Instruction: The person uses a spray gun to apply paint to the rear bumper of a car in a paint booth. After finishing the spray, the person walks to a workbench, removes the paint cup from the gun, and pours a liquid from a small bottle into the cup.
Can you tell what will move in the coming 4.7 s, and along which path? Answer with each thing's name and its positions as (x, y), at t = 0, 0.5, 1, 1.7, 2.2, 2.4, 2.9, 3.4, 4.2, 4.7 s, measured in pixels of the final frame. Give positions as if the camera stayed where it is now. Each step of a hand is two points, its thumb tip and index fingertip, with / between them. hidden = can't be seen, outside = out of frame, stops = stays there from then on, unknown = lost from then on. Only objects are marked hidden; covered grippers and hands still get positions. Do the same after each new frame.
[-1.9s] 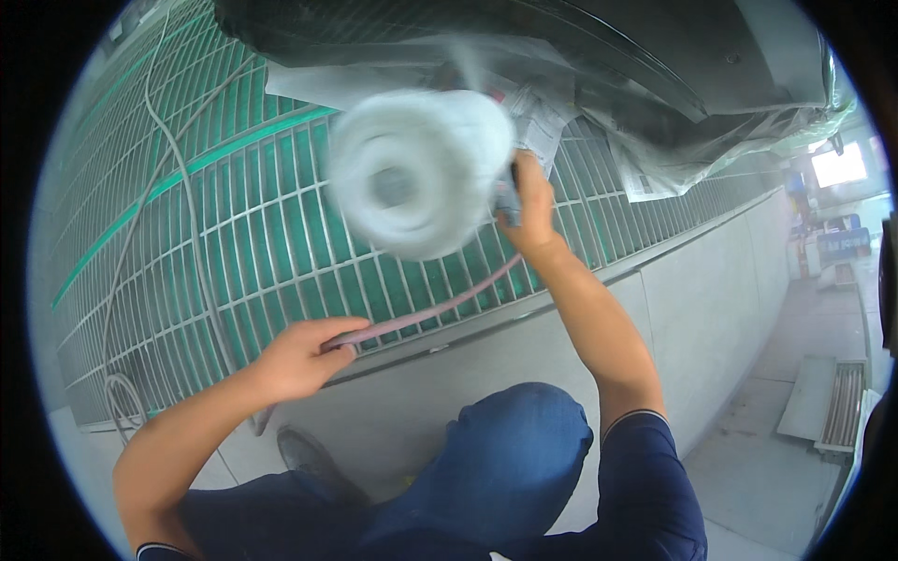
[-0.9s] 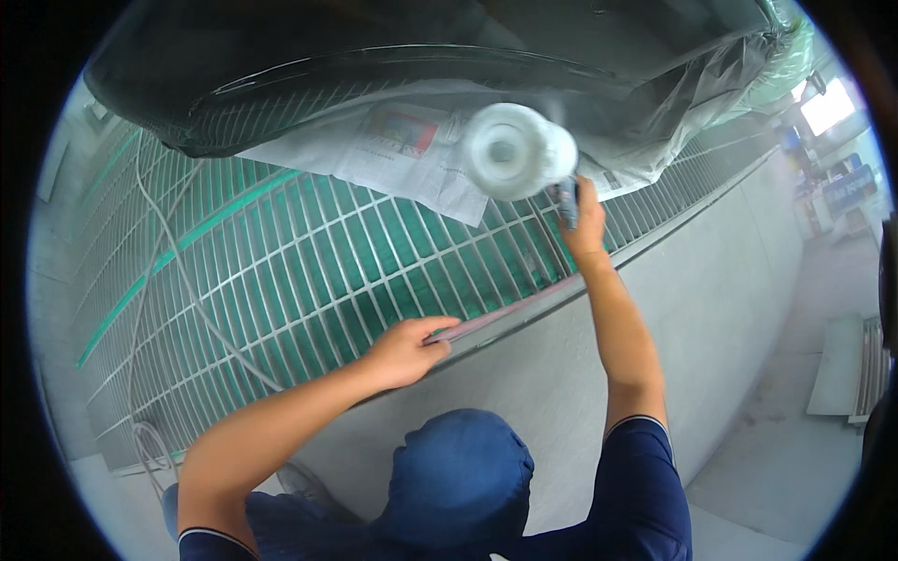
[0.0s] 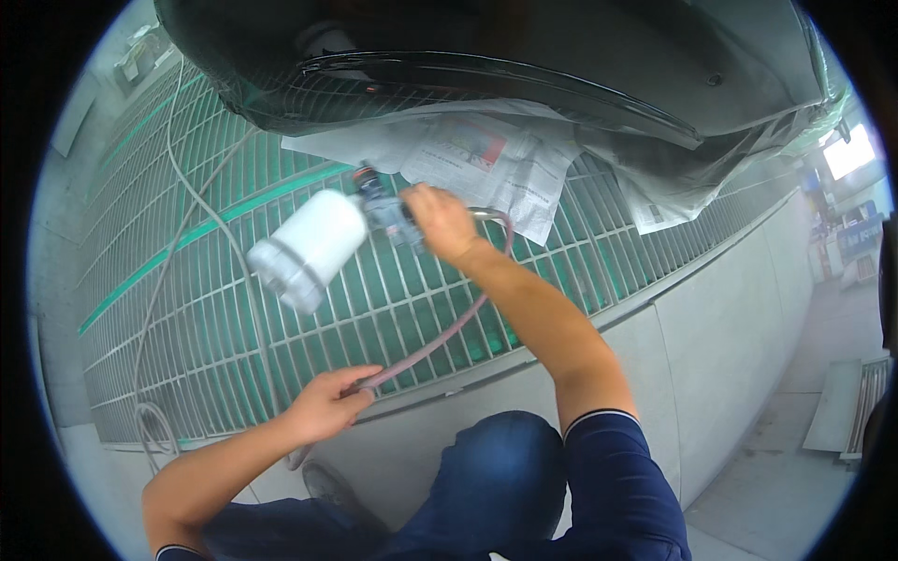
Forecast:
spray gun with white paint cup: (348, 220) (431, 198) (652, 213) (708, 304) (672, 308) (666, 285) (641, 247) (651, 243) (318, 337) (223, 349)
round white paint cup lid: (285, 275) (359, 243) (596, 200) (746, 304) (701, 287) (688, 245) (654, 191) (678, 182) (284, 274) (190, 289)
long pinkish air hose: (428, 349) (485, 334) (603, 337) (525, 415) (576, 435) (589, 432) (599, 427) (636, 404) (282, 391) (283, 409)
left hand: (372, 394)/(381, 372) (435, 375)/(440, 351) (561, 361)/(565, 340) (425, 444)/(421, 426) (430, 478)/(419, 470) (441, 486)/(429, 477) (433, 502)/(428, 491) (458, 504)/(455, 482) (370, 523)/(376, 505) (324, 491)/(331, 484)
right hand: (417, 214)/(406, 199) (500, 206)/(494, 188) (665, 248)/(677, 233) (688, 323)/(682, 314) (660, 338)/(651, 335) (659, 323)/(650, 312) (645, 296)/(637, 292) (651, 298)/(641, 301) (347, 389)/(349, 341) (244, 401)/(240, 349)

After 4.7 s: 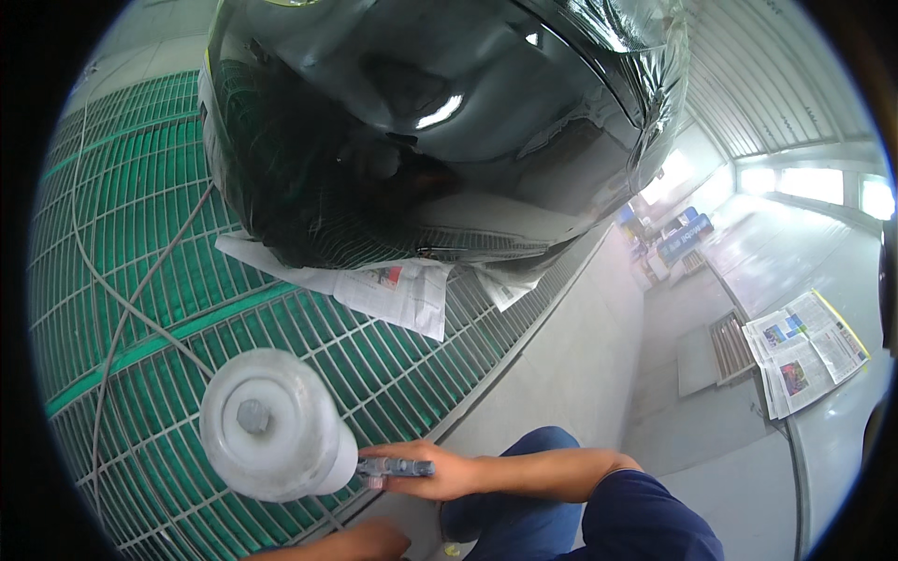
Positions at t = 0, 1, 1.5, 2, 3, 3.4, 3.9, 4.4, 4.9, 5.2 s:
spray gun with white paint cup: (337, 460) (339, 415) (350, 402) (350, 405) (470, 526) (598, 425) (632, 338) (579, 320) (539, 319) (535, 321)
round white paint cup lid: (264, 422) (304, 366) (322, 354) (313, 365) (410, 546) (574, 430) (618, 316) (569, 291) (526, 294) (521, 296)
long pinkish air hose: (326, 513) (314, 500) (331, 519) (325, 512) (321, 482) (545, 457) (636, 353) (585, 350) (556, 361) (553, 358)
left hand: (405, 554)/(401, 549) (441, 553)/(431, 548) (451, 560)/(441, 554) outside/(438, 557) outside outside/(584, 557) (660, 456)/(648, 446) (605, 430)/(590, 422) (588, 411)/(569, 403) (587, 408)/(570, 400)
right hand: (383, 485)/(358, 451) (375, 439)/(363, 426) (379, 426)/(373, 414) (382, 425)/(371, 413) (516, 528)/(485, 494) (618, 437)/(604, 411) (642, 352)/(634, 339) (589, 332)/(581, 326) (554, 336)/(545, 330) (552, 338)/(542, 331)

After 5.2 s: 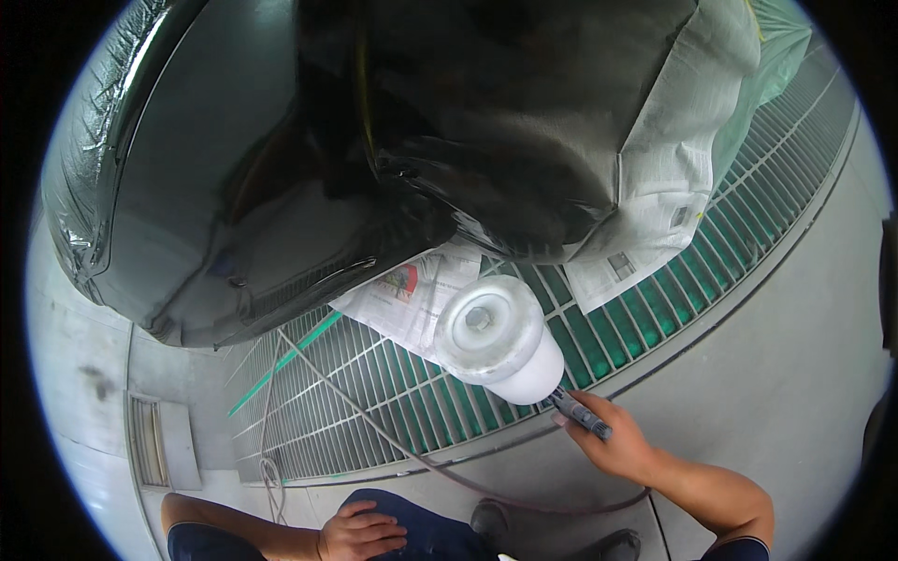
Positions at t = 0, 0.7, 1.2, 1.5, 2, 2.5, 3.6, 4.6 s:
spray gun with white paint cup: (533, 379) (520, 365) (480, 368) (468, 382) (523, 403) (675, 401) (823, 421) hidden
round white paint cup lid: (488, 327) (476, 317) (435, 316) (418, 339) (497, 333) (757, 315) hidden hidden
long pinkish air hose: (456, 478) (464, 478) (453, 479) (448, 479) (495, 525) (548, 560) (698, 500) (573, 555)
left hand: outside/(399, 543) outside/(398, 545) outside/(402, 545) outside/(406, 541) (445, 488)/(446, 469) (612, 516)/(621, 489) (718, 502)/(705, 500) outside/(696, 536)
right hand: (568, 425)/(572, 398) (562, 411)/(558, 389) (518, 411)/(520, 388) (505, 420)/(507, 394) (542, 449)/(549, 423) (648, 465)/(647, 453) (771, 439)/(775, 428) unknown

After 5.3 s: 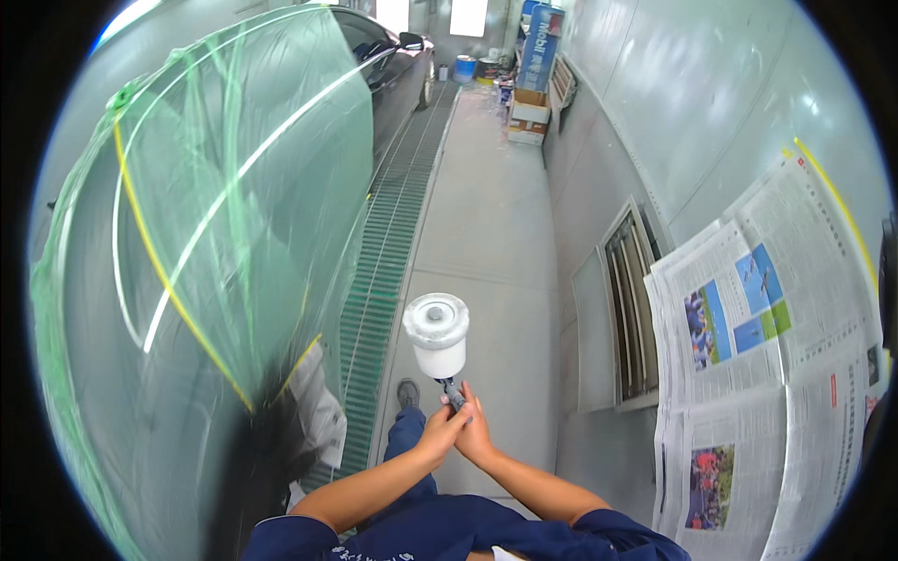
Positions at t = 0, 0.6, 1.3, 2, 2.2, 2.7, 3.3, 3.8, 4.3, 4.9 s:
spray gun with white paint cup: (443, 365) (435, 178) (461, 96) (480, 59) (477, 52) (480, 44) (483, 48) (483, 65) (484, 74) (489, 79)
round white paint cup lid: (436, 318) (444, 152) (470, 88) (489, 44) (484, 38) (485, 34) (489, 40) (493, 47) (502, 59) (482, 64)
left hand: (468, 405)/(470, 403) (432, 202)/(436, 207) (455, 104)/(457, 107) (478, 62)/(475, 66) (476, 55)/(475, 57) (478, 46)/(477, 47) (481, 47)/(481, 48) (477, 63)/(479, 65) (476, 72)/(477, 75) (481, 77)/(478, 77)
right hand: (449, 412)/(466, 382) (569, 334)/(586, 333) (478, 67)/(485, 57) (486, 37)/(494, 33) (483, 31)/(489, 27) (483, 28)/(488, 24) (489, 32)/(492, 30) (493, 49)/(492, 44) (500, 57)/(507, 61) (479, 63)/(486, 64)

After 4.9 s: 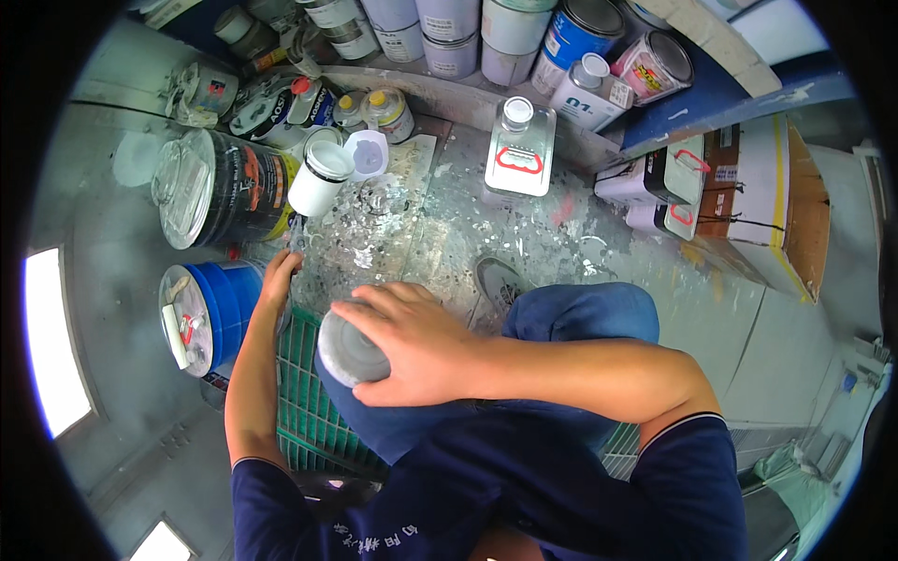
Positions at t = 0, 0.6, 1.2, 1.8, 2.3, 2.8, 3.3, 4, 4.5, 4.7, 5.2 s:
spray gun with white paint cup: (309, 203) (306, 188) (299, 183) (280, 151) (285, 143) (316, 196) (305, 215) (348, 291) (348, 296) (335, 293) (339, 301)
round white paint cup lid: (355, 348) (368, 322) (366, 330) (356, 328) (358, 317) (439, 169) (521, 157) stops
left hand: (298, 254)/(298, 264) (293, 234)/(289, 243) (285, 232)/(270, 227) (260, 210)/(234, 189) (267, 206)/(243, 186) (302, 230)/(323, 248) (295, 273)/(321, 274) (351, 351)/(352, 307) (357, 361)/(356, 315) (354, 356)/(359, 315) (364, 367)/(376, 325)
right hand: (367, 382)/(343, 300) (377, 359)/(363, 280) (377, 366)/(359, 296) (370, 365)/(350, 297) (370, 352)/(354, 285) (462, 141)/(420, 146) (547, 142)/(530, 156) (579, 55)/(608, 77) (583, 68)/(601, 62) (585, 69)/(603, 65) (575, 68)/(601, 70)

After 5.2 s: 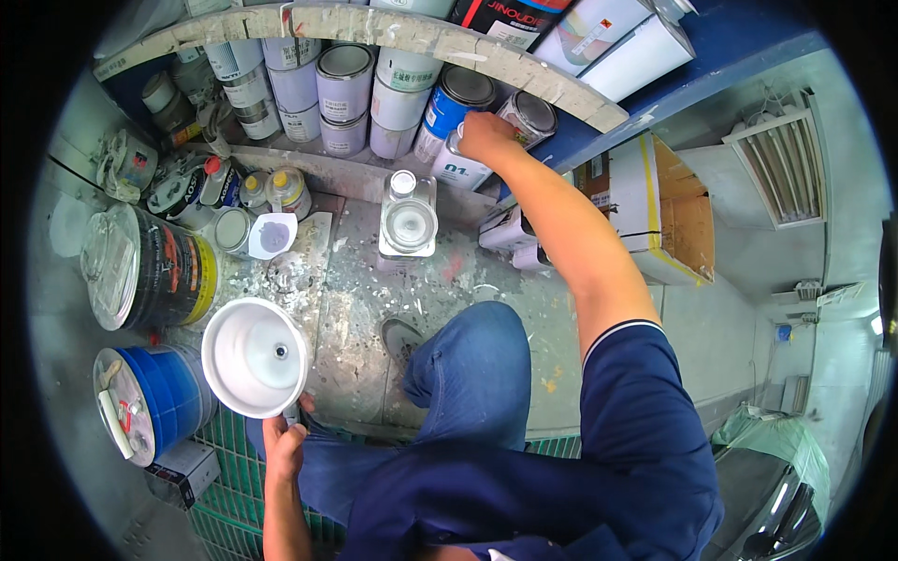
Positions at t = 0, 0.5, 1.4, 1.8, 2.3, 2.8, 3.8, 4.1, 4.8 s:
spray gun with white paint cup: (267, 374) (279, 370) (302, 372) (276, 378) (271, 381) (314, 398) (300, 378) (277, 391) (326, 307)
small rectangular can labeled 01: (460, 164) (460, 164) (460, 164) (460, 164) (469, 160) (470, 160) (470, 159) (474, 153) (434, 272)
small round silver screw cap: (464, 130) (466, 129) (473, 88) hidden hidden hidden hidden hidden hidden
left hand: (301, 433)/(303, 393) (309, 434)/(314, 400) (320, 433)/(321, 402) (311, 433)/(315, 398) (303, 440)/(302, 402) (313, 415)/(309, 388) (313, 432)/(298, 400) (303, 440)/(294, 407) (324, 383)/(323, 357)
right hand: (450, 136)/(473, 133) (460, 138)/(480, 132) (470, 97)/(478, 75) (490, 145)/(511, 128) (477, 171)/(497, 150) (483, 169)/(501, 147) (490, 167)/(497, 134) (492, 161)/(506, 130) (483, 286)/(451, 229)

